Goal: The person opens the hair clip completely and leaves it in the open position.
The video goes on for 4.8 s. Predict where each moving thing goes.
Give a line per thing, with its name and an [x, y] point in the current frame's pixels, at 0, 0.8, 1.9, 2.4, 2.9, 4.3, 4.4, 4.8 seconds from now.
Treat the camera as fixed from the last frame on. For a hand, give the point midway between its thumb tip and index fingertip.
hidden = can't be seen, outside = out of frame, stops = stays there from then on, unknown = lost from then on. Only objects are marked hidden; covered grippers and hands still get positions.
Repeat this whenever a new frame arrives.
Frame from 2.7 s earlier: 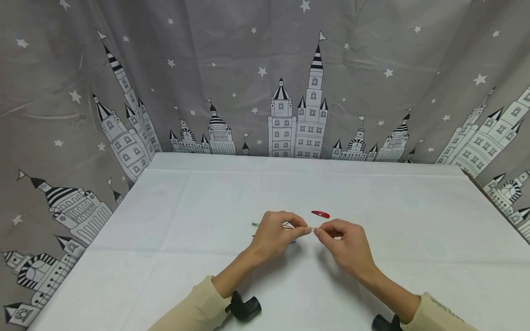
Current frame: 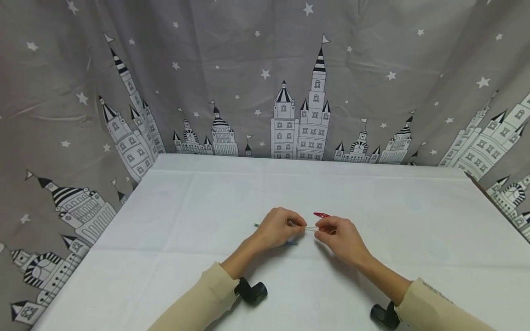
left hand: [294, 227] [295, 229] [294, 229] [294, 229] [295, 228] [307, 209] stops
right hand: [306, 229] [306, 230] [307, 233] [307, 234] [306, 233] [318, 214] stops

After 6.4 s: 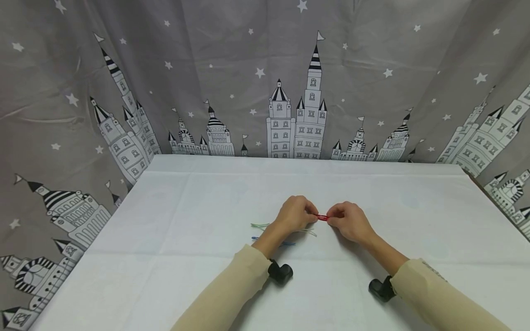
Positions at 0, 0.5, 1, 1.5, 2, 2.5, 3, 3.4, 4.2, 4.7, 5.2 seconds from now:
red snap hair clip: [322, 218] [322, 218] [322, 218] [321, 216] [316, 225] [312, 239] [312, 241] stops
left hand: [307, 216] [307, 217] [308, 219] [307, 216] [299, 226] [296, 238] [297, 244] stops
right hand: [318, 219] [318, 220] [317, 220] [314, 218] [308, 229] [303, 242] [302, 245] [301, 244] [303, 244] stops

